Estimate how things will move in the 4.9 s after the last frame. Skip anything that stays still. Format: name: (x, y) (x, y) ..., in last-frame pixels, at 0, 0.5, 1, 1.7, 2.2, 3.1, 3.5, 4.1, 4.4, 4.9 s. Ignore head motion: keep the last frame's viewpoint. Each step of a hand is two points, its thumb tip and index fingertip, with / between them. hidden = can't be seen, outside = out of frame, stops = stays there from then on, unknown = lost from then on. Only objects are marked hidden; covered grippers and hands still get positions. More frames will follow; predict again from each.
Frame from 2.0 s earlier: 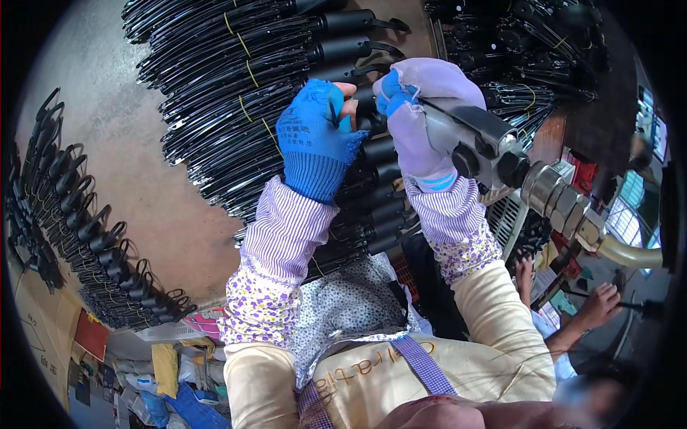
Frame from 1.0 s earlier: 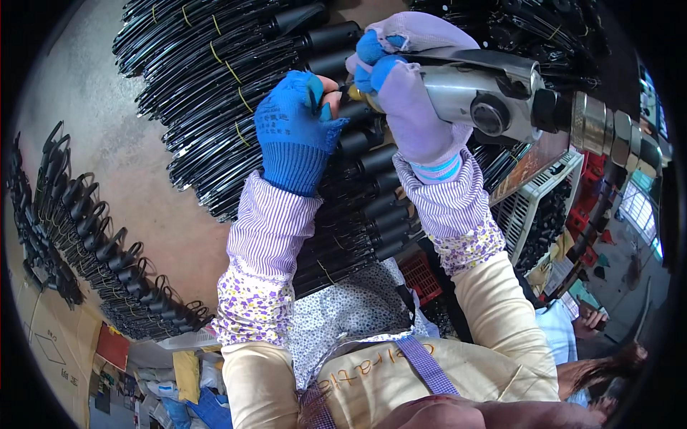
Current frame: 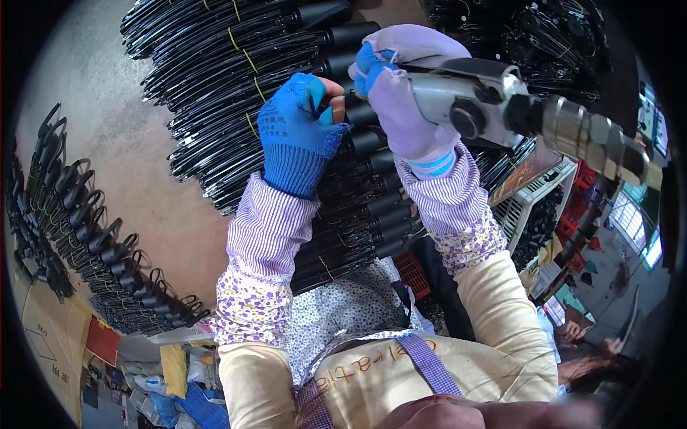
silver pneumatic tool with hose: (456, 102) (450, 90) (550, 89) (534, 55) (504, 58) (453, 59) (459, 52) (531, 12) (525, 6) (499, 24)
left hand: (342, 104)/(340, 97) (338, 105)/(335, 90) (373, 55)/(372, 44) (380, 56)/(397, 29) (348, 57)/(347, 42) (346, 56)/(339, 49) (346, 66)/(342, 52) (379, 35)/(392, 8) (378, 37)/(395, 5) (354, 18)/(356, 7)
right hand: (371, 70)/(373, 40) (363, 68)/(358, 43) (488, 31)/(496, 19) (463, 9)/outside (418, 19)/outside (365, 11)/(367, 1) (376, 13)/(375, 4) outside outside outside

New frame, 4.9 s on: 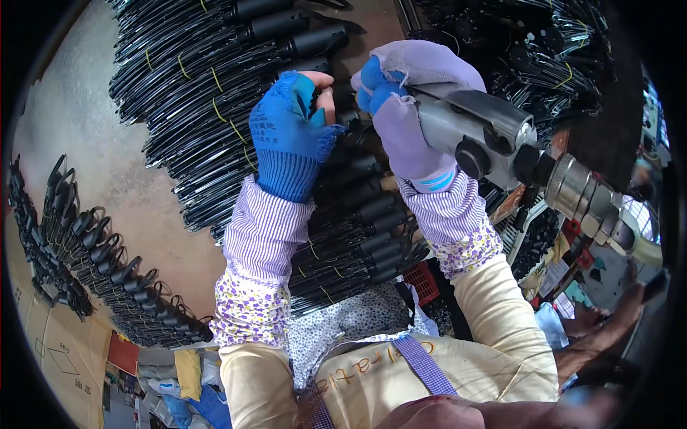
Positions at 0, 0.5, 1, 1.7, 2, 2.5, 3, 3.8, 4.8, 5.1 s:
silver pneumatic tool with hose: (467, 133) (446, 136) (459, 100) (432, 22) (445, 27) (460, 9) (432, 7) (395, 38) outside outside
black folded umbrella frame: hidden hidden hidden hidden hidden hidden hidden (234, 135) (216, 66) (240, 50)
left hand: (328, 100)/(329, 86) (328, 100)/(325, 92) (316, 94)/(313, 82) (292, 62)/(292, 46) (311, 64)/(319, 36) (309, 71)/(312, 44) (303, 106)/(301, 75) (334, 126)/(319, 81) (290, 40)/(285, 26) (321, 21)/(328, 4)
right hand: (377, 80)/(378, 62) (352, 91)/(351, 68) (362, 66)/(356, 38) (342, 9)/outside (355, 11)/outside outside outside (286, 28)/(282, 6) outside outside

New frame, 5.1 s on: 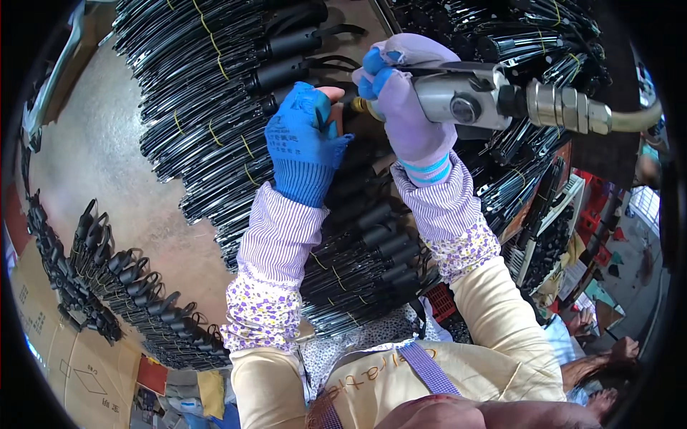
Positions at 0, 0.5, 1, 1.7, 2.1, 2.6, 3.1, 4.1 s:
silver pneumatic tool with hose: (456, 99) (484, 97) (467, 94) (429, 116) (416, 110) (440, 65) (431, 45) (401, 57)
left hand: (338, 107)/(343, 93) (350, 114)/(363, 79) (349, 123)/(347, 86) (342, 142)/(337, 115) (338, 143)/(332, 121) (303, 97)/(299, 88) (311, 87)/(311, 70) (298, 98)/(298, 80)
right hand: (382, 76)/(383, 46) (405, 69)/(402, 36) (379, 72)/(371, 43) (352, 96)/(341, 65) (345, 90)/(341, 60) (344, 52)/(339, 24) (322, 29)/outside (296, 58)/(291, 28)

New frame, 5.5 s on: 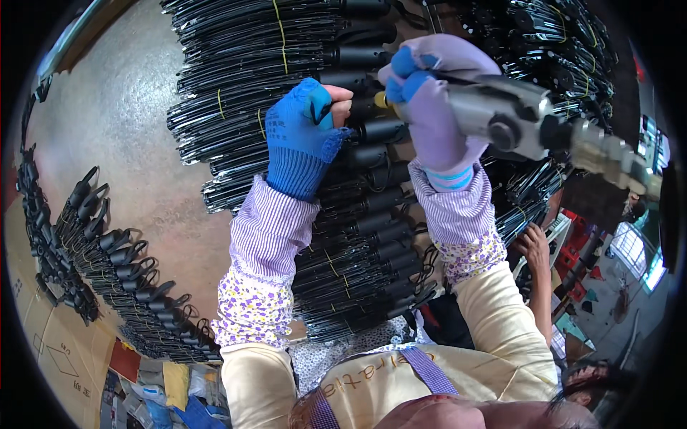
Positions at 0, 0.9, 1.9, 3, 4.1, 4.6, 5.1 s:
silver pneumatic tool with hose: (492, 116) (484, 63) (428, 78) (524, 31) (480, 27) (461, 19) (509, 8)
left hand: (348, 112)/(348, 99) (354, 87)/(370, 54) (338, 85)/(333, 67) (384, 52)/(389, 34) (363, 40)/(358, 32) stops
right hand: (418, 97)/(417, 65) (398, 37)/(403, 16) (355, 56)/(349, 34) outside outside outside outside

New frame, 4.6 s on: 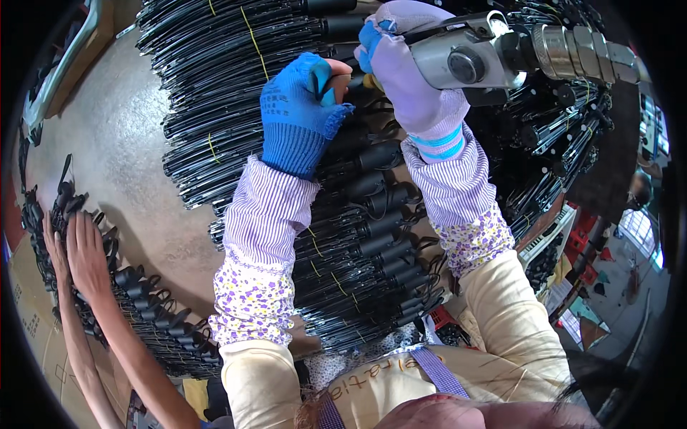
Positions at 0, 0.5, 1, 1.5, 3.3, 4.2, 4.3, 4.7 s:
silver pneumatic tool with hose: (456, 59) (511, 39) (490, 37) (524, 43) (480, 27) (526, 22) (521, 16) outside
black folded umbrella frame: hidden hidden (293, 65) (310, 52) (284, 67) (282, 59) (280, 59) hidden
left hand: (348, 86)/(349, 73) (346, 83)/(348, 71) (361, 53)/(366, 40) (379, 45)/(391, 27) (363, 53)/(362, 37) (361, 55)/(362, 38) (357, 52)/(355, 34) (277, 2)/outside
right hand: (369, 39)/(363, 18) (419, 28)/(419, 8) (428, 9)/outside (461, 1)/outside (398, 5)/outside outside outside outside

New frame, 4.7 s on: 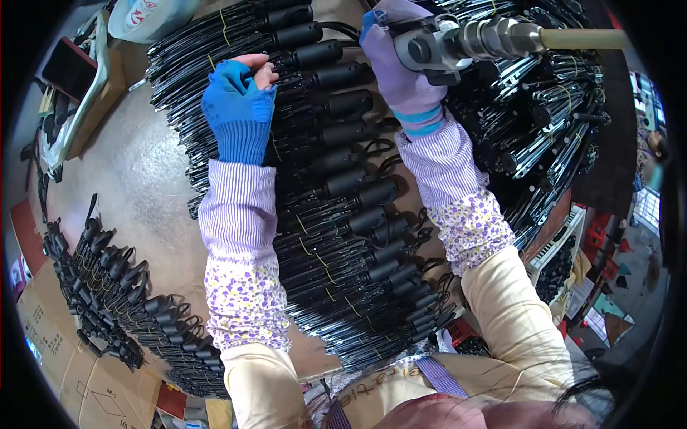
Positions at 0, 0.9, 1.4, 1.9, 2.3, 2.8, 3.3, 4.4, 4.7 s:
silver pneumatic tool with hose: (424, 48) (435, 64) (450, 34) (428, 5) (392, 1) (368, 11) (356, 21) outside outside
black folded umbrella frame: hidden hidden (255, 87) (256, 81) (239, 85) hidden hidden hidden hidden
left hand: (271, 71)/(267, 64) (246, 81)/(242, 70) (313, 68)/(321, 46) (320, 72)/(324, 40) (302, 74)/(301, 49) (290, 75)/(286, 70) (292, 75)/(286, 73) (312, 44)/(322, 18) (286, 46)/(288, 25)
right hand: (371, 31)/(381, 8) (370, 40)/(379, 16) (368, 9)/outside outside (313, 0)/outside (297, 18)/(292, 23) (292, 29)/(285, 34) outside outside

